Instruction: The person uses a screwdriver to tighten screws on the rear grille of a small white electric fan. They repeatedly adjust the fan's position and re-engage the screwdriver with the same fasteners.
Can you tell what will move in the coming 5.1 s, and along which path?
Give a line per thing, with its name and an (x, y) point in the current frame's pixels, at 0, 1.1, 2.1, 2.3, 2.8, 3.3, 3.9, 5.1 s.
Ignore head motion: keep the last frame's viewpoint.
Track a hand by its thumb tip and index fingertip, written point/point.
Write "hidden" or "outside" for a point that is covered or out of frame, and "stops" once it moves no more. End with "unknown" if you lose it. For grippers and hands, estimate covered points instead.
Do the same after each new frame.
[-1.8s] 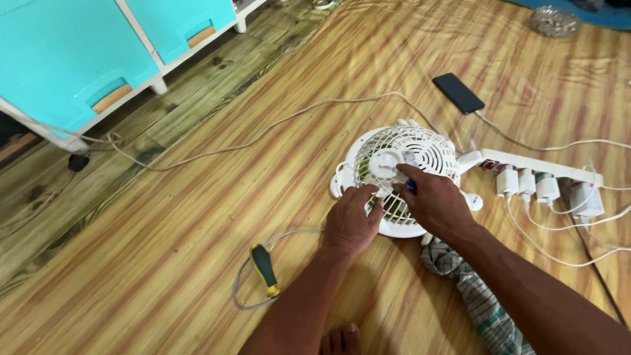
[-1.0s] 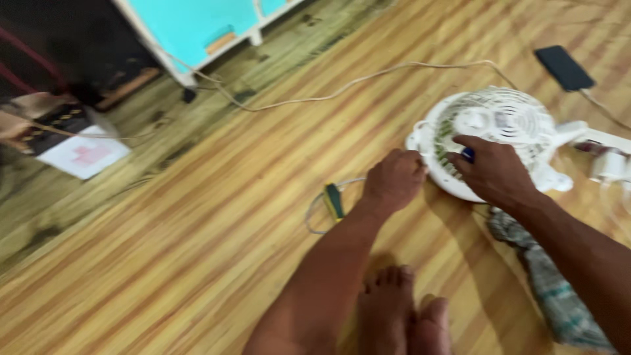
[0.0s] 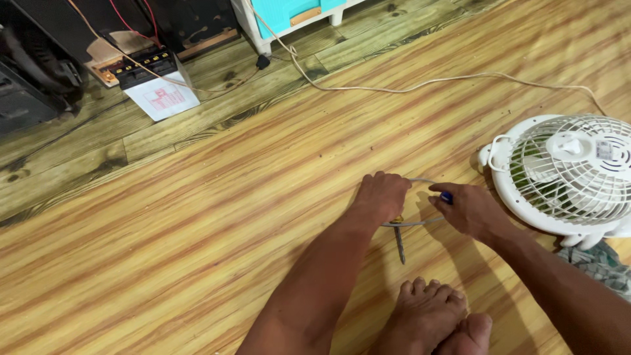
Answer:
small white electric fan: (567, 176) (567, 176) (567, 176) (567, 176) (567, 176) (567, 176) (567, 176) (577, 186)
blue-handled screwdriver: (447, 197) (420, 198) (412, 186) (438, 175) (503, 180) (577, 192) (602, 190) (573, 193)
left hand: (395, 200)/(406, 191) (383, 189)/(384, 191) (390, 175)/(396, 171) (405, 167)/(409, 164) (478, 164)/(482, 176) (525, 164)/(525, 178) (560, 164)/(557, 183) (530, 163)/(521, 166)
right hand: (430, 198)/(432, 187) (416, 205)/(407, 182) (410, 192)/(412, 186) (423, 175)/(428, 177) (491, 174)/(493, 170) (548, 179)/(535, 172) (567, 176)/(557, 175) (556, 185)/(554, 186)

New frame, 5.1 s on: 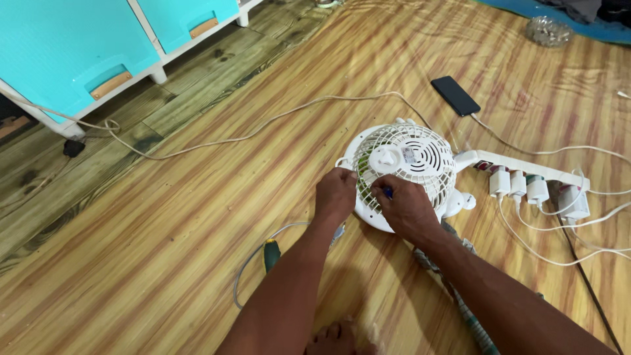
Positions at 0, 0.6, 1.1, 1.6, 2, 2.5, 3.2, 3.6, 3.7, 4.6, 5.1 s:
blue-handled screwdriver: (387, 192) (411, 202) (408, 212) (412, 226) (413, 230) (395, 225) (389, 221) (387, 220) (386, 223) (409, 225) (407, 229)
left hand: (355, 173)/(353, 177) (366, 190)/(361, 174) (359, 191)/(356, 175) (355, 189)/(356, 176) (353, 186)/(355, 176) (330, 177)/(327, 171) (345, 189)/(343, 183) (362, 194)/(354, 197) (365, 197)/(356, 203) (378, 214)/(377, 219) (380, 218)/(376, 217)
right hand: (373, 191)/(375, 190) (394, 199)/(396, 199) (395, 215)/(394, 215) (407, 230)/(404, 227) (405, 229)/(398, 224) (385, 223)/(381, 215) (378, 217)/(378, 215) (373, 218)/(372, 215) (371, 220)/(371, 213) (395, 220)/(396, 218) (394, 228)/(394, 226)

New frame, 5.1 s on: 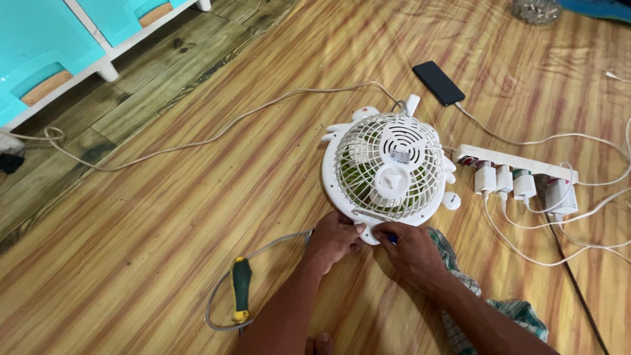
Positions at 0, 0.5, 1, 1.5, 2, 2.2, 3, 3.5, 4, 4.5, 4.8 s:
blue-handled screwdriver: (391, 238) (389, 234) (384, 238) (390, 236) (407, 190) (407, 186) (391, 187) (391, 199) (388, 201) stops
left hand: (363, 225)/(358, 223) (363, 222)/(359, 220) (362, 224)/(358, 222) (363, 224)/(359, 221) (364, 224)/(359, 221) (364, 224)/(359, 221) (362, 224)/(359, 220) (363, 224)/(359, 219) (363, 225)/(358, 222) (366, 214)/(361, 221) (368, 212)/(362, 221)
right hand: (377, 238)/(377, 235) (376, 234)/(375, 228) (373, 238)/(369, 230) (373, 231)/(374, 223) (399, 196)/(400, 174) (400, 186)/(405, 163) (388, 186)/(393, 167) (380, 198)/(384, 175) (377, 200)/(381, 179) (374, 204)/(378, 182) (380, 206)/(380, 188)

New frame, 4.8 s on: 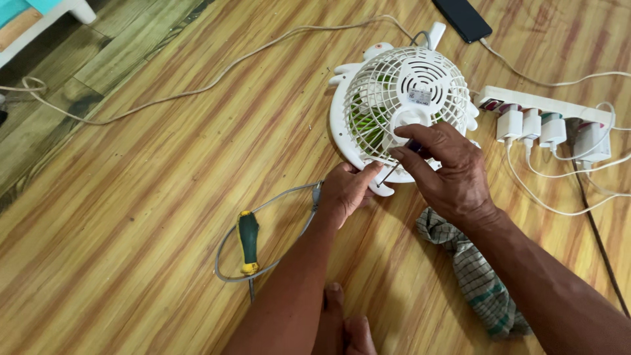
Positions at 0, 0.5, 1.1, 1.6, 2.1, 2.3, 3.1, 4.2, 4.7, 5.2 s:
blue-handled screwdriver: (406, 153) (404, 156) (402, 159) (410, 159) (409, 156) (401, 155) (406, 154) (412, 140) (371, 156) (352, 158)
left hand: (381, 163)/(373, 173) (381, 163)/(372, 169) (382, 177)/(376, 170) (384, 177)/(376, 171) (383, 178)/(376, 170) (382, 177)/(375, 171) (377, 179)/(372, 171) (378, 175)/(371, 171) (369, 179)/(359, 177) (337, 154)/(335, 155)
right hand: (398, 155)/(399, 135) (393, 155)/(392, 137) (397, 163)/(392, 129) (392, 160)/(399, 139) (392, 162)/(395, 133) (392, 160)/(392, 126) (398, 154)/(394, 127) (399, 141)/(403, 108) (363, 158)/(366, 145) (349, 159)/(350, 146)

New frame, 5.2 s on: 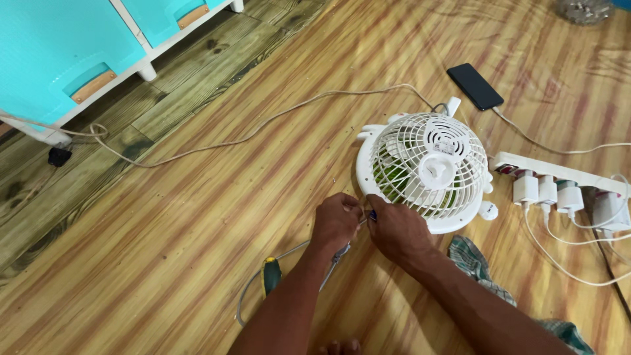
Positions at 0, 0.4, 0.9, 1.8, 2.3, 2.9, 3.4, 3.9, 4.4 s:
blue-handled screwdriver: (373, 215) (355, 215) (351, 206) (343, 185) (353, 175) (365, 179) (377, 192) (421, 212) (477, 221)
left hand: (358, 210)/(356, 210) (337, 191)/(332, 185) (333, 179)/(334, 180) (331, 164)/(327, 173) (341, 169)/(343, 179) (354, 174)/(358, 179) (361, 159)/(369, 180) (387, 192)/(394, 203) (398, 222)/(401, 222)
right hand: (370, 216)/(371, 203) (356, 214)/(356, 193) (350, 205)/(349, 186) (340, 184)/(340, 177) (341, 174)/(343, 169) (355, 176)/(356, 172) (368, 185)/(367, 187) (404, 208)/(403, 203) (453, 218)/(453, 217)

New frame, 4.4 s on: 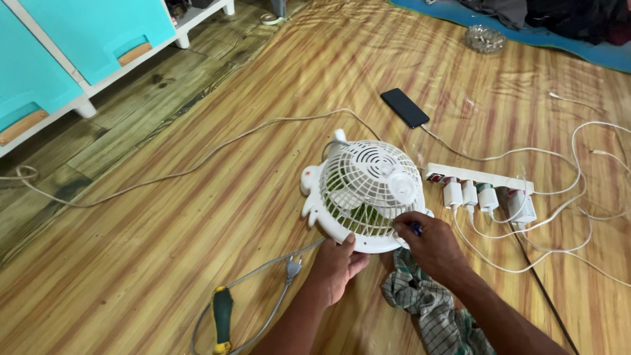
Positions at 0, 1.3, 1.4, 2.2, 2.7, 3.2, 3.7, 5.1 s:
blue-handled screwdriver: (416, 228) (386, 259) (384, 259) (432, 275) (416, 219) (409, 217) (402, 220) (388, 222)
right hand: (396, 227)/(396, 226) (381, 257)/(375, 247) (379, 259)/(373, 246) (375, 260)/(369, 250) (398, 215)/(395, 208) (401, 207)/(399, 197) (390, 213)/(388, 207) (385, 226)/(377, 198)

